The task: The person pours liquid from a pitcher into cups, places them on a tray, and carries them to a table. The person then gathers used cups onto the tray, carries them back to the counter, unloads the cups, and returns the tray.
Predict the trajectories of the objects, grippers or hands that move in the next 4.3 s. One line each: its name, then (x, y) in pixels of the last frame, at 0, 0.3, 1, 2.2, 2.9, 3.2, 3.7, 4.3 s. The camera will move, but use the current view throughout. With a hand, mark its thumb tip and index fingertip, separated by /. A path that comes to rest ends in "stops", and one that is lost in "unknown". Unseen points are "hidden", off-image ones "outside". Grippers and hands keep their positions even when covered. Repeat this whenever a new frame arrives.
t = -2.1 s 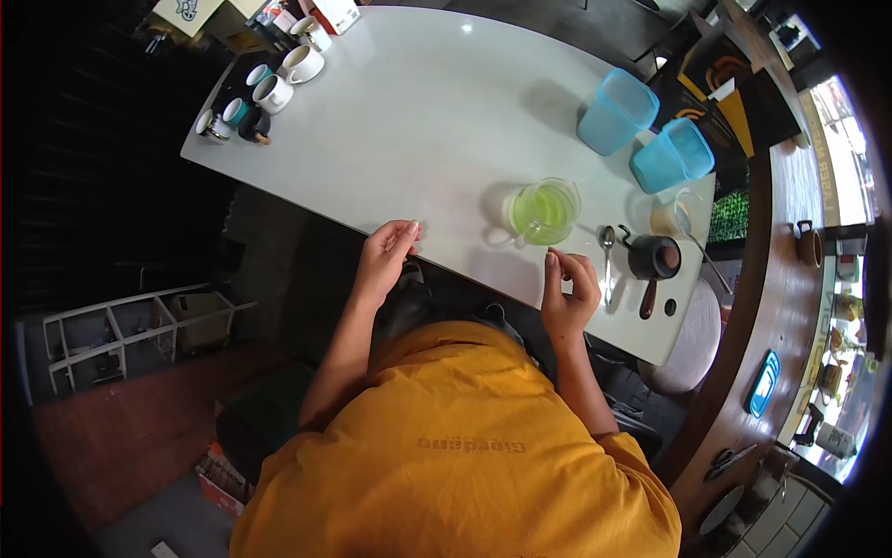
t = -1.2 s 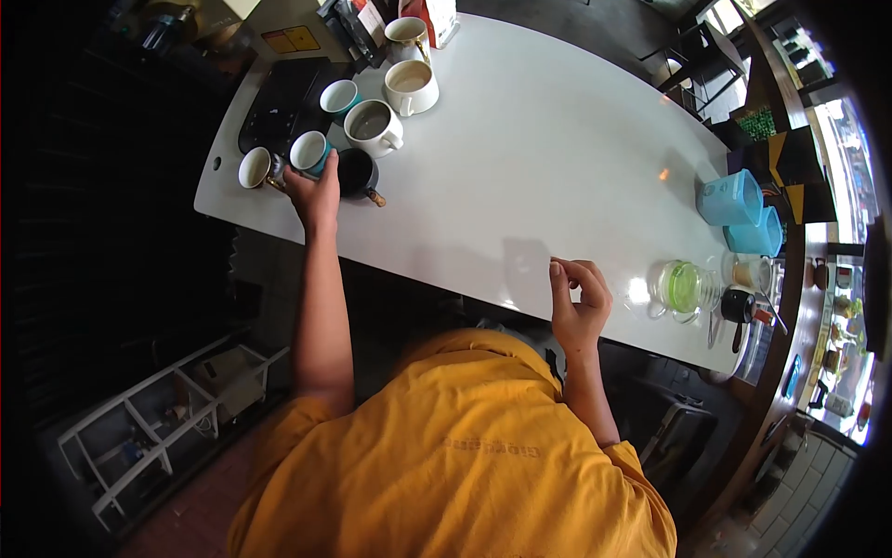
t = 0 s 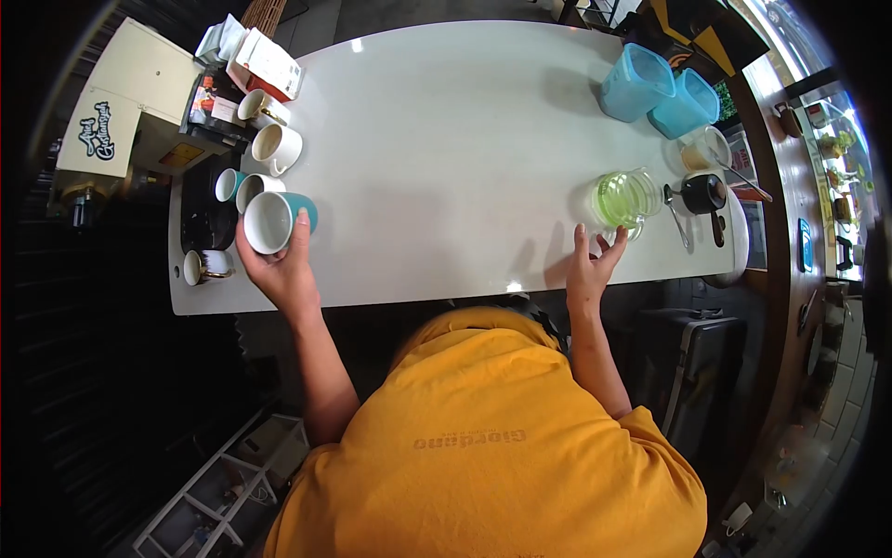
teal cup with white inside: (279, 220) (405, 213) (557, 227) (435, 240) (456, 252) (462, 253) (464, 250) (480, 246)
glass pitcher with handle: (623, 199) (623, 199) (633, 196) (565, 172) (561, 166) (563, 169) (576, 160) (588, 153)
left hand: (299, 215)/(253, 206) (395, 216)/(338, 195) (496, 242)/(438, 211) (444, 248)/(401, 214) (459, 257)/(412, 221) (462, 259)/(415, 221) (462, 261)/(415, 220) (476, 260)/(436, 213)
right hand: (579, 228)/(622, 228) (622, 219)/(649, 222) (665, 196)/(665, 178) (603, 155)/(587, 133) (599, 148)/(576, 128) (601, 149)/(576, 131) (613, 142)/(588, 123) (628, 128)/(597, 112)

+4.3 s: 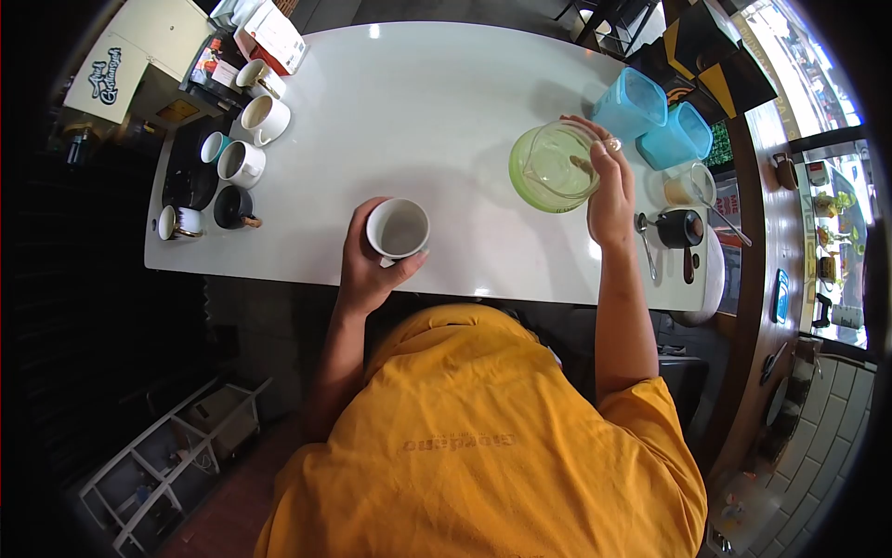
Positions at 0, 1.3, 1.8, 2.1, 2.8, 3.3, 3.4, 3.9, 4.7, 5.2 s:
teal cup with white inside: (397, 230) (441, 220) (453, 220) (454, 217) (463, 214) (470, 212) (470, 211) (471, 213) (476, 222) (480, 227)
glass pitcher with handle: (555, 166) (498, 147) (499, 152) (497, 153) (505, 149) (512, 147) (513, 146) (514, 149) (516, 158) (516, 169)
left hand: (422, 254)/(392, 203) (467, 254)/(441, 189) (479, 254)/(454, 188) (478, 250)/(452, 184) (489, 247)/(462, 181) (493, 245)/(467, 180) stops
right hand: (597, 144)/(570, 125) (512, 129)/(505, 92) (512, 138)/(511, 104) (506, 138)/(502, 101) (511, 133)/(505, 95) (517, 132)/(518, 97) (517, 133)/(519, 101) (517, 135)/(518, 103) (522, 143)/(520, 110) (525, 160)/(518, 117)

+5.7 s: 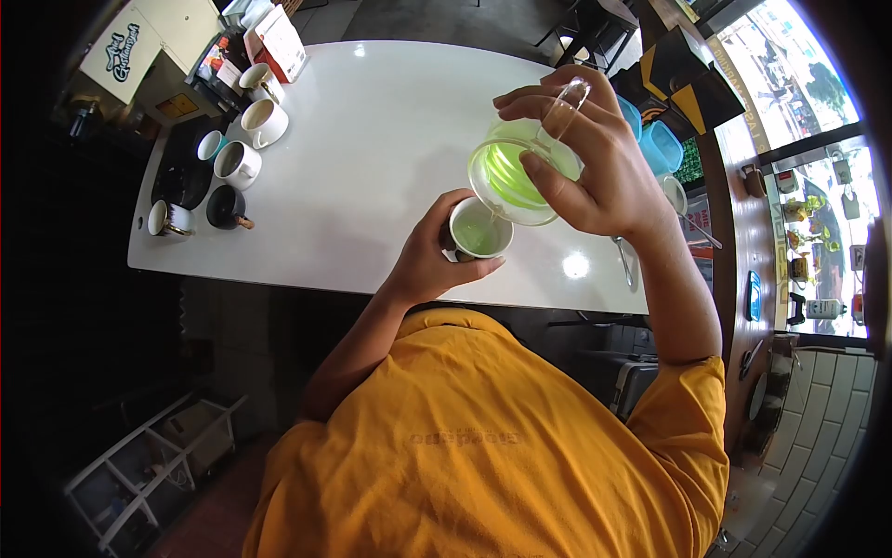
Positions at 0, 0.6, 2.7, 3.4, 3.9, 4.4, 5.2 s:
teal cup with white inside: (479, 229) (483, 232) hidden (484, 237) (486, 238) (484, 241) (482, 247)
glass pitcher with handle: (524, 167) (527, 170) (526, 175) (526, 175) (528, 177) (525, 181) (526, 191)
right hand: (533, 160)/(518, 122) (534, 164)/(534, 131) (539, 170)/(519, 124) (540, 170)/(521, 125) (539, 171)/(522, 129) (532, 174)/(533, 143) (537, 184)/(522, 142)

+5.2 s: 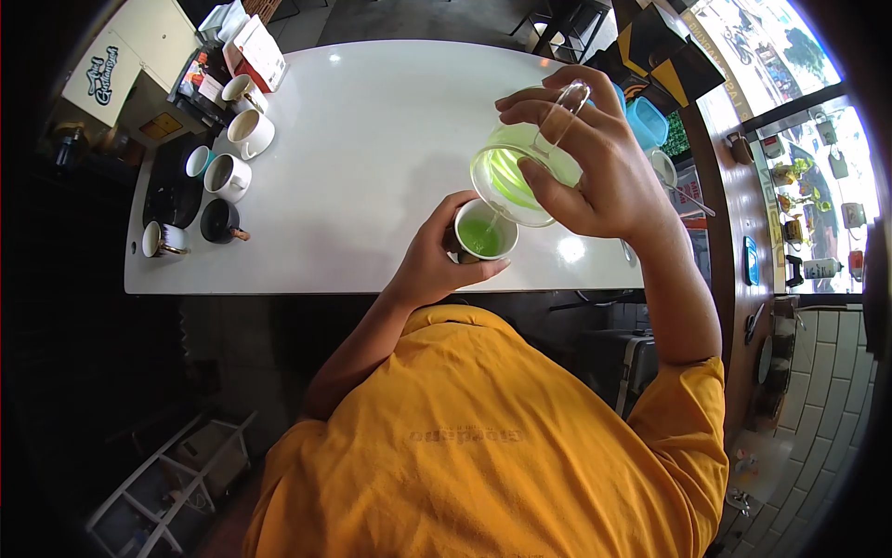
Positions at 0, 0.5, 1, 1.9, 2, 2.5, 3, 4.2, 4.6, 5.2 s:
teal cup with white inside: (484, 232) hidden hidden (494, 238) (494, 238) (489, 233) (448, 222) (379, 156) stops
glass pitcher with handle: (525, 170) (538, 173) (546, 180) (540, 187) (538, 185) (533, 180) (545, 179) (572, 227) (527, 208) (450, 205)
right hand: (535, 163)/(517, 124) (544, 166)/(541, 134) (548, 173)/(552, 146) (552, 179)/(541, 144) (548, 180)/(542, 145) (542, 174)/(534, 138) (568, 165)/(558, 140) (596, 217)/(586, 194) (559, 193)/(540, 177) (480, 191)/(471, 169)

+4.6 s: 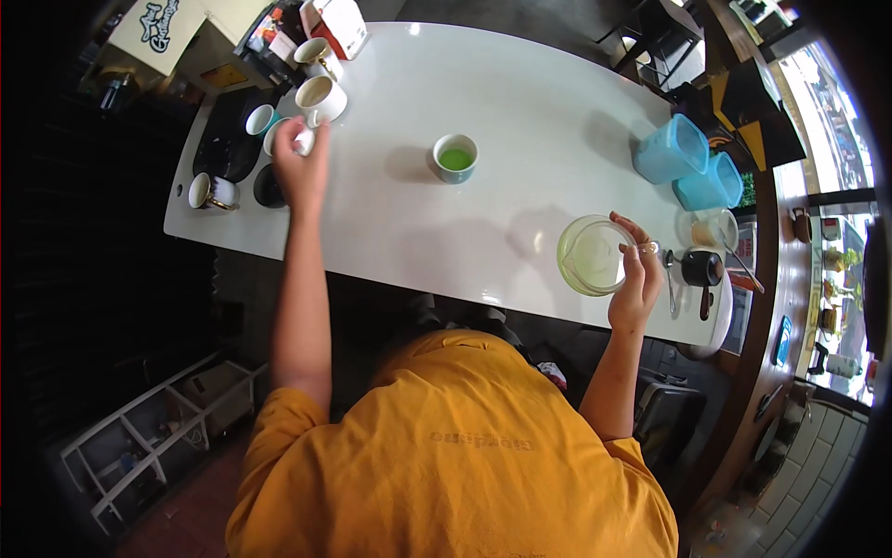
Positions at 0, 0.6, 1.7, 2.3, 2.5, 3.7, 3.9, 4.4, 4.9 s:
teal cup with white inside: (263, 121) (261, 118) (357, 132) (578, 248) (578, 249) (550, 244) (553, 242) (563, 240) (570, 241)
glass pitcher with handle: (596, 255) (523, 237) (643, 243) (692, 206) (680, 202) (633, 194) (631, 189) (636, 186) (642, 191)
left hand: (326, 122)/(303, 120) (282, 115)/(252, 128) (353, 142)/(331, 87) (575, 278)/(566, 201) (572, 278)/(569, 207) (563, 274)/(551, 204) (562, 272)/(552, 203) (567, 267)/(562, 208) (573, 269)/(567, 208)
right hand: (631, 250)/(617, 227) (559, 234)/(553, 204) (676, 242)/(668, 209) (721, 197)/(708, 150) (705, 195)/(694, 151) (640, 206)/(636, 164) (636, 203)/(635, 158) (645, 195)/(630, 144) (651, 201)/(637, 146)

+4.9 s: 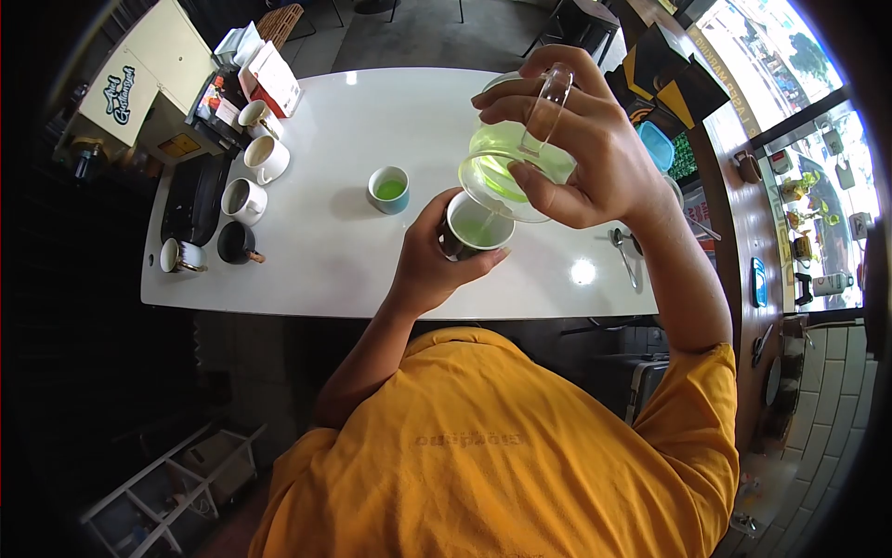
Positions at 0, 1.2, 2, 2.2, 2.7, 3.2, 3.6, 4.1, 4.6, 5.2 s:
teal cup with white inside: (478, 223) (488, 230) (492, 232) (492, 233) (494, 236) (496, 237) (502, 237) (532, 241) (566, 244) (583, 248)
glass pitcher with handle: (517, 155) (530, 162) (536, 166) (538, 167) (539, 171) (545, 175) (549, 179) (592, 189) (636, 199) (654, 208)
left hand: (498, 253)/(480, 202) (509, 262)/(488, 203) (515, 264)/(493, 205) (514, 265)/(493, 205) (517, 269)/(496, 209) (518, 271)/(495, 210) (526, 270)/(501, 210) (557, 272)/(531, 215) (588, 272)/(562, 220) (604, 274)/(578, 224)

